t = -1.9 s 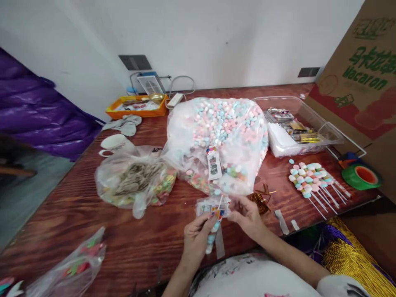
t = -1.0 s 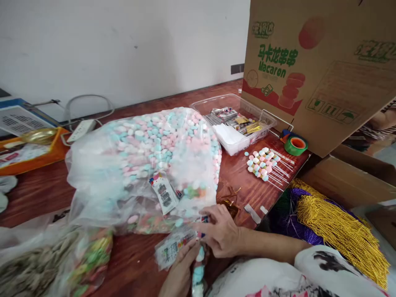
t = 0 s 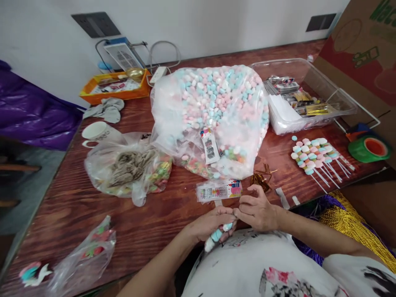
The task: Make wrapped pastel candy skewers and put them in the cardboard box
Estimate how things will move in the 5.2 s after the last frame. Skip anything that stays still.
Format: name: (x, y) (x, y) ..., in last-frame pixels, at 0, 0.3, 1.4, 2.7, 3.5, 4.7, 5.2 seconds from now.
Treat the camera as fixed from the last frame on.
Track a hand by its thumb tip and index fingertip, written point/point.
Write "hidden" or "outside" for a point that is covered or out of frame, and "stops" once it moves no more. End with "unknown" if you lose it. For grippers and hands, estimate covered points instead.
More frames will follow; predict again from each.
wrapped pastel candy skewer: (218, 233) (218, 231) (217, 223) (232, 212) (219, 261) (205, 215) (180, 261)
gold twist tie: hidden hidden (269, 169) (238, 205) hidden hidden (191, 263)
left hand: (237, 218)/(230, 228) (235, 216)/(237, 220) (222, 208)/(223, 210) (235, 213)/(240, 218) (241, 270)/(237, 263) (214, 224)/(204, 188) (174, 257)/(184, 246)
right hand: (242, 214)/(237, 217) (238, 210)/(242, 215) (279, 168)/(276, 172) (237, 210)/(240, 213) (246, 260)/(247, 255) (214, 215)/(213, 219) (196, 264)/(198, 261)

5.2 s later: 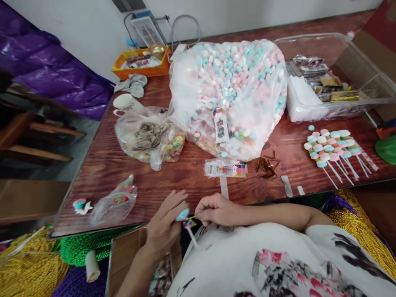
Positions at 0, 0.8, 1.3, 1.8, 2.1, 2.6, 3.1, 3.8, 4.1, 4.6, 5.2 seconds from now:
pastel candy skewer: hidden hidden (343, 138) (352, 132) (320, 143) (305, 159) (303, 163) (278, 180) (267, 188) (249, 184) (230, 180)
left hand: (179, 213)/(188, 206) (225, 172)/(232, 165) (225, 169)/(228, 168) (222, 169)/(225, 170) (225, 171)/(228, 170) (224, 168)/(223, 171) (224, 169)/(224, 172) (225, 169)/(225, 174) (225, 168)/(225, 172) (222, 166)/(223, 171) (223, 171)/(225, 172)
right hand: (196, 220)/(199, 219) (281, 178)/(275, 176) (365, 163)/(363, 162) (374, 152)/(373, 148) (363, 152)/(366, 149) (322, 155)/(320, 157) (321, 160)/(322, 156) unknown

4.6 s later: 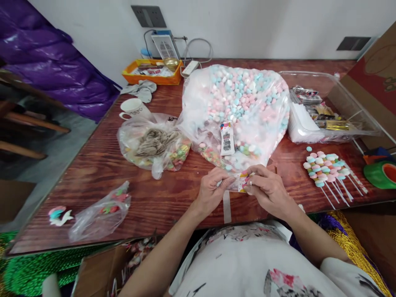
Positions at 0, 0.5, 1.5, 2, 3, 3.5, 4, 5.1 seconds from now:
pastel candy skewer: (258, 200) (240, 195) (269, 179) (262, 186) (247, 186) (245, 187) (242, 192) (236, 194)
clear printed candy wrapper: (236, 181) (236, 181) (235, 183) (237, 185) (233, 191) (233, 193) (237, 195) (226, 197)
left hand: (233, 179)/(232, 185) (234, 184)/(235, 186) (232, 189)/(233, 191) (235, 192)/(237, 193) (247, 199)/(243, 193) (243, 197)/(237, 194) (245, 195)/(240, 193) (230, 198)/(227, 200)
right hand: (247, 187)/(248, 192) (242, 191)/(243, 199) (306, 178)/(308, 175) (293, 181)/(292, 179) (270, 182)/(267, 185) (264, 183)/(262, 184) (257, 189)/(257, 193) (254, 194)/(249, 196)

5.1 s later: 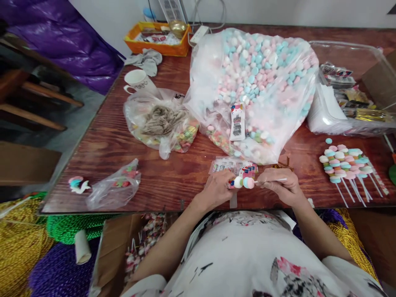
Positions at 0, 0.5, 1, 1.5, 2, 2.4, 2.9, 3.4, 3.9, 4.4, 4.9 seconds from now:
pastel candy skewer: (244, 182) (243, 192) (244, 187) (242, 187) (242, 188) (244, 187) (239, 193) (240, 187) (245, 193) (240, 195) (234, 205)
clear printed candy wrapper: (233, 183) (235, 189) (239, 187) (238, 189) (241, 189) (244, 187) (239, 193) (241, 185) (245, 190) (240, 192) (234, 205)
left hand: (236, 185)/(233, 186) (244, 197)/(238, 197) (245, 191)/(247, 184) (245, 202)/(246, 183) (252, 193)/(250, 191) (253, 196)/(254, 184) (242, 182)/(241, 187) (241, 177)/(241, 181) (242, 175)/(244, 172) (244, 182)/(243, 191) (251, 193)/(246, 201)
right hand: (264, 184)/(259, 186) (262, 195)/(255, 197) (255, 184)/(255, 190) (253, 179)/(255, 185) (246, 184)/(246, 187) (254, 176)/(251, 179) (248, 183)/(246, 187) (250, 188)/(249, 181) (249, 180)/(251, 186) (245, 177)/(249, 183) (255, 188)/(246, 190)

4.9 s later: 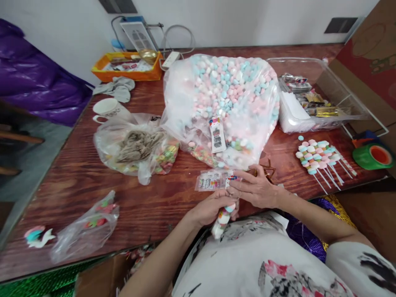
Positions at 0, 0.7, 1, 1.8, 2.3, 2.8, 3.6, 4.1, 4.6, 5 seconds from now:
pastel candy skewer: (223, 219) (239, 211) (237, 210) (234, 204) (242, 208) (224, 217) (223, 201) (227, 206) (215, 239) (215, 235)
clear printed candy wrapper: (223, 219) (239, 211) (237, 210) (234, 204) (242, 208) (224, 217) (223, 201) (227, 206) (215, 239) (215, 235)
gold twist tie: hidden hidden hidden hidden hidden (239, 203) (223, 194) (228, 195) (234, 222) hidden
left hand: (237, 202)/(234, 212) (253, 202)/(246, 212) (249, 206)/(249, 212) (238, 202)/(237, 209) (249, 195)/(250, 200) (234, 202)/(233, 209) (229, 200)/(232, 201) (230, 200)/(231, 208) (232, 235)/(232, 233) (230, 239)/(232, 235)
right hand: (242, 196)/(233, 201) (258, 203)/(254, 204) (250, 207)/(254, 210) (278, 163)/(274, 165) (258, 190)/(253, 193) (242, 205)/(244, 206) (232, 195)/(223, 197) (233, 201)/(237, 204) (242, 236)/(239, 240) (237, 233)/(235, 233)

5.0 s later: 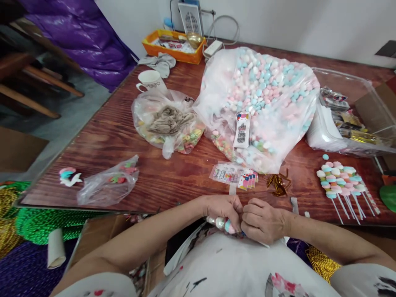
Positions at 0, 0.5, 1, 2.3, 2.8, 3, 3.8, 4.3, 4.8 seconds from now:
pastel candy skewer: (224, 224) (236, 178) (248, 166) hidden hidden hidden hidden hidden hidden
clear printed candy wrapper: (224, 224) (236, 178) (248, 166) hidden hidden hidden hidden hidden hidden
pastel candy skewer: hidden hidden hidden hidden hidden hidden (334, 182) (334, 182) (335, 170)
left hand: (239, 233)/(241, 229) (237, 192)/(247, 191) unknown
right hand: (246, 230)/(243, 229) (245, 188)/(247, 187) (253, 173)/(252, 178) (234, 200)/(236, 204) (288, 201)/(285, 203) (277, 198)/(273, 200) (336, 196)/(332, 191) (348, 199)/(342, 200) (363, 168)/(356, 169)

